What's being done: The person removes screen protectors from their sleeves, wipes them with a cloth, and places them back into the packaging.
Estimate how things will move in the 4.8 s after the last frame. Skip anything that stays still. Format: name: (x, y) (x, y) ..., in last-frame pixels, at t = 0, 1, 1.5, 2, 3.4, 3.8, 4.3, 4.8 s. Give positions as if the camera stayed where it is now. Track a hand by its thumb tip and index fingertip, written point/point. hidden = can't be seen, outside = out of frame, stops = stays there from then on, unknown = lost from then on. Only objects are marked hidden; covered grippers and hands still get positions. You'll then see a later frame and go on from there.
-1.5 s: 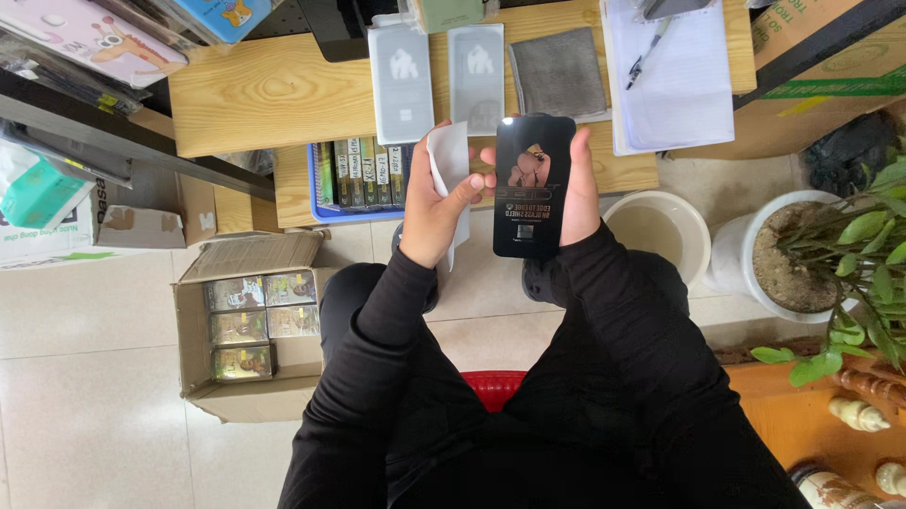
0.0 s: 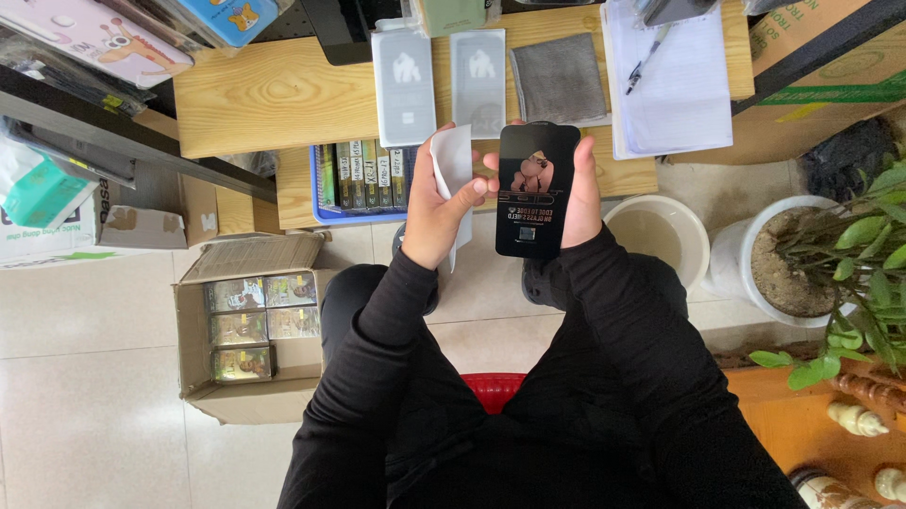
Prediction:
black screen protector: (535, 189) (549, 165) (588, 131) (561, 138) hidden hidden hidden hidden
white translucent sleeve: (454, 181) (470, 175) (475, 172) (479, 177) (468, 183) (471, 158) (485, 161) (479, 156)
left hand: (488, 185)/(453, 132) (461, 174)/(448, 205) (469, 184)/(473, 167) (462, 189)/(474, 177) (460, 171)/(448, 160) (451, 163)/(425, 149) (479, 177)/(432, 168) (449, 160)/(437, 154)
right hand: (593, 143)/(511, 135) (596, 147)/(565, 92) (679, 114)/(641, 73) (624, 121)/(613, 91) (484, 196)/(493, 172) (510, 161)/(521, 157) (490, 179)/(538, 168) (513, 161)/(531, 151)

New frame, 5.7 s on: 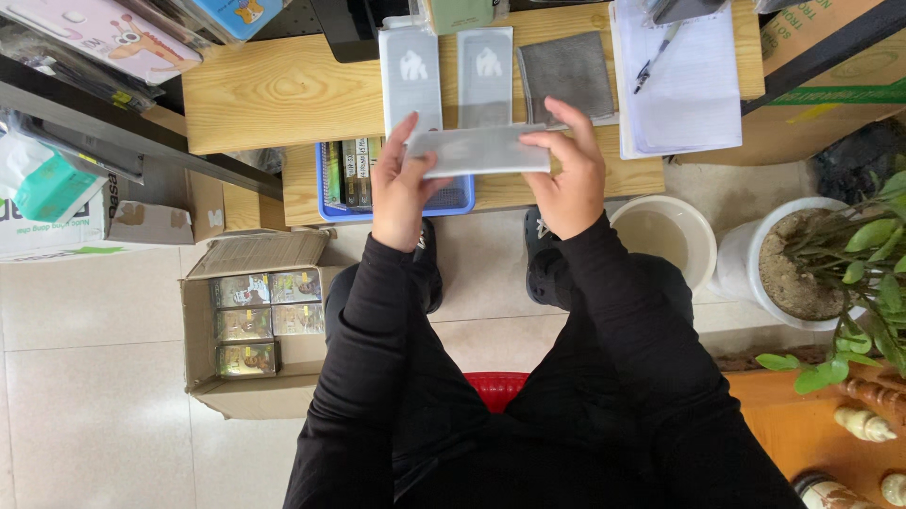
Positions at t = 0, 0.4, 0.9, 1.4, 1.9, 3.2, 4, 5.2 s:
white translucent sleeve: (477, 151) (490, 154) (491, 157) (486, 151) (484, 149) (415, 82) stops
white translucent sleeve: (486, 78) (486, 78) (486, 78) (486, 78) (486, 78) (486, 78) (486, 78) (499, 104)
left hand: (430, 159)/(416, 123) (480, 168)/(439, 141) (486, 176)/(440, 153) (452, 160)/(443, 148) (441, 158)/(438, 146) (421, 128)/(396, 102) (448, 138)/(405, 106) (492, 155)/(494, 163)
right hand: (524, 157)/(527, 145) (510, 162)/(530, 153) (493, 175)/(543, 171) (523, 154)/(532, 155) (528, 156)/(528, 161) (503, 200)/(504, 200) (514, 194)/(513, 192) (551, 151)/(548, 147)

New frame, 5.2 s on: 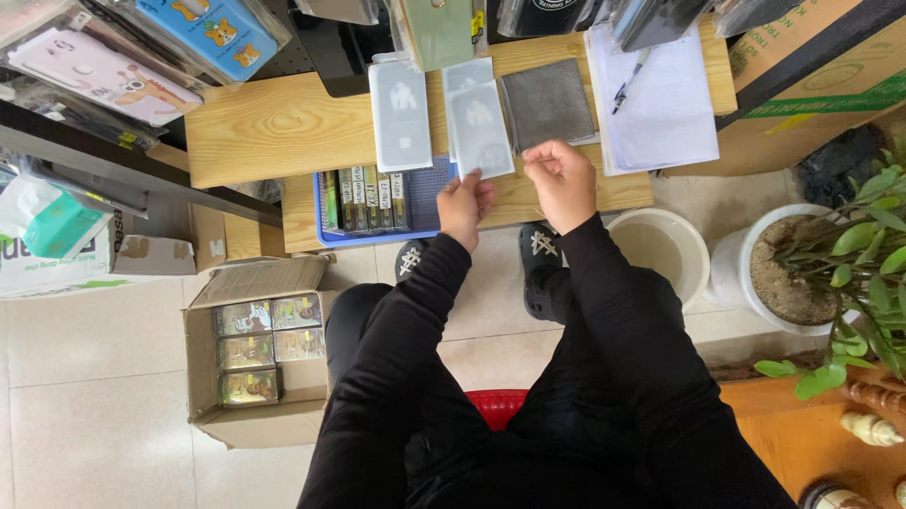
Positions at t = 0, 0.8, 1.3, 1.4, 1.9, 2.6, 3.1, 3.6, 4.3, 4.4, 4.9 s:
white translucent sleeve: (480, 131) (472, 168) (457, 178) (455, 179) (431, 208) (444, 209) (456, 223) (518, 272) (509, 285) (507, 286) (490, 315)
black screen protector: hidden hidden hidden hidden hidden (438, 141) (455, 145) (545, 184) (550, 196) (538, 207) (505, 246)
left hand: (478, 178)/(481, 186) (419, 204)/(415, 209) (395, 204)/(408, 206) (390, 195)/(406, 195) (385, 183)/(459, 174) (403, 189)/(489, 193) (423, 192)/(488, 190) (492, 224)/(568, 254) (489, 232)/(566, 248) (491, 223)/(560, 247) (468, 210)/(541, 237)
right hand: (532, 173)/(529, 170) (480, 205)/(477, 210) (467, 214)/(467, 220) (465, 214)/(465, 218) (466, 283)/(458, 284) (446, 254)/(449, 255) (510, 191)/(489, 179) (596, 173)/(526, 146) (624, 133)/(562, 124) (604, 146)/(542, 126) (554, 171)/(508, 161)

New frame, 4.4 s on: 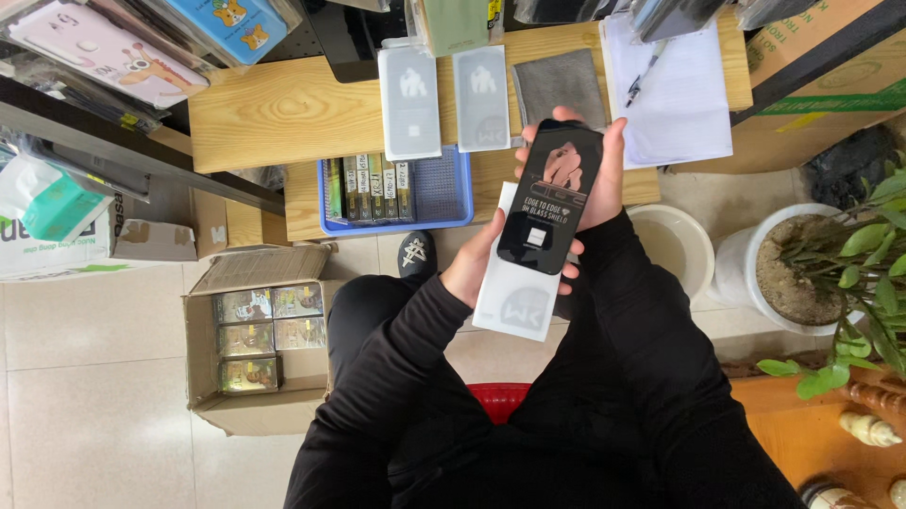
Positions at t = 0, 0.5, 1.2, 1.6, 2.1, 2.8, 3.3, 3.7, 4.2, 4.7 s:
white translucent sleeve: (518, 277) (500, 306) (471, 289) (450, 276) (409, 255) (456, 289) (408, 255) (442, 280) (447, 286) (412, 259)
black screen protector: (551, 197) (516, 236) (488, 216) (466, 203) (418, 179) (486, 220) (428, 184) (467, 209) (487, 228) (437, 187)
left hand: (504, 212)/(573, 238) (480, 198)/(554, 227) (446, 188)/(507, 190) (421, 172)/(471, 165) (373, 162)/(434, 146) (459, 189)/(517, 201) (381, 155)/(457, 151) (422, 165)/(485, 167) (467, 193)/(518, 216) (388, 165)/(460, 164)
right hand: (622, 135)/(557, 113) (571, 159)/(523, 149) (514, 208)/(509, 139) (477, 243)/(455, 186) (437, 311)/(406, 267) (523, 206)/(505, 146) (440, 318)/(407, 273) (469, 264)/(441, 215) (518, 215)/(510, 143) (443, 319)/(408, 274)

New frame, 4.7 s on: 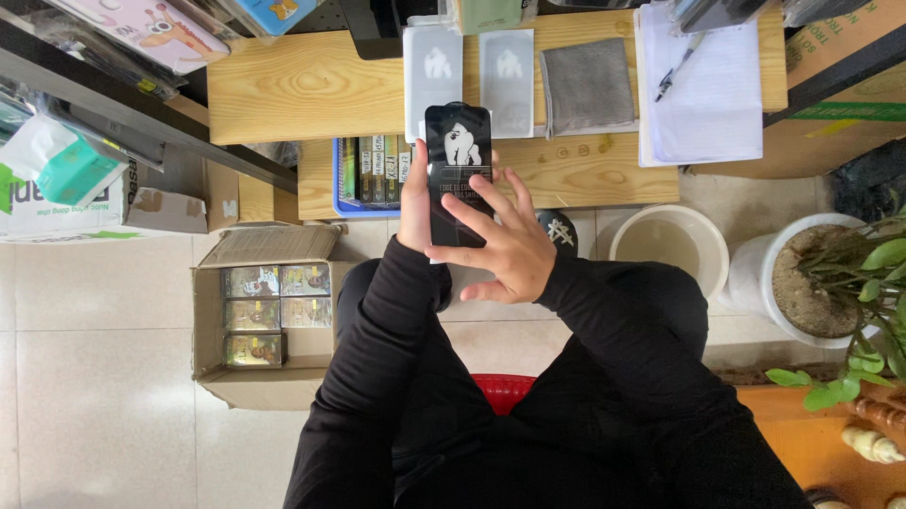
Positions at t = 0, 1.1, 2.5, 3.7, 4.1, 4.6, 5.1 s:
white translucent sleeve: (430, 246) (464, 277) (405, 137) (445, 225) (447, 233) (440, 222) (430, 197)
black screen protector: (460, 174) (506, 209) (457, 176) (434, 162) (440, 166) (418, 162) (447, 168)
left hand: (412, 148)/(486, 151) (480, 177)/(540, 192) (414, 143)/(471, 124) (382, 142)/(433, 118) (385, 143)/(443, 124) (362, 141)/(409, 117) (409, 137)/(431, 121)
right hand: (459, 309)/(426, 261) (548, 199)/(536, 128) (532, 209)/(490, 164) (470, 289)/(446, 235) (476, 278)/(452, 235) (493, 259)/(474, 208) (477, 294)/(453, 246)

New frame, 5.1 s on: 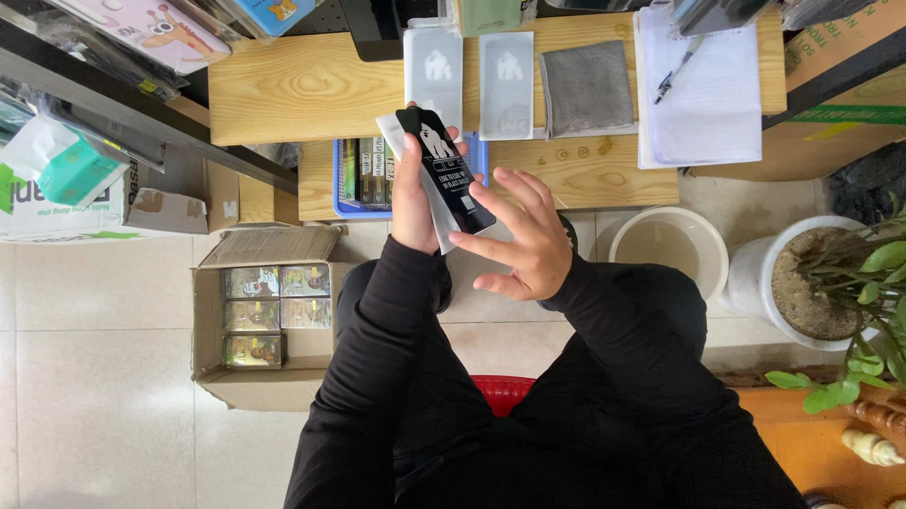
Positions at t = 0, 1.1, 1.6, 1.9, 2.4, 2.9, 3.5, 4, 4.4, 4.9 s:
white translucent sleeve: (429, 198) (511, 187) (489, 173) (477, 178) stops
black screen protector: (446, 170) (519, 213) (535, 198) (571, 201) (556, 202) (555, 199) (553, 198) (553, 197) (550, 199) (558, 197)
left hand: (408, 138)/(430, 123) (551, 244)/(516, 137) (529, 205)/(488, 131) (499, 187)/(474, 137) (508, 191)/(490, 147) (509, 185)/(488, 142) (508, 182)/(486, 144) (508, 181)/(481, 145) (505, 179)/(476, 144) (508, 182)/(488, 146)
right hand: (475, 295)/(451, 247) (563, 188)/(545, 138) (572, 164)/(559, 119) (630, 160)/(560, 124) (612, 160)/(545, 130) (607, 150)/(543, 127) (611, 150)/(543, 126) (604, 155)/(542, 129) (585, 165)/(545, 133) (613, 151)/(548, 127)

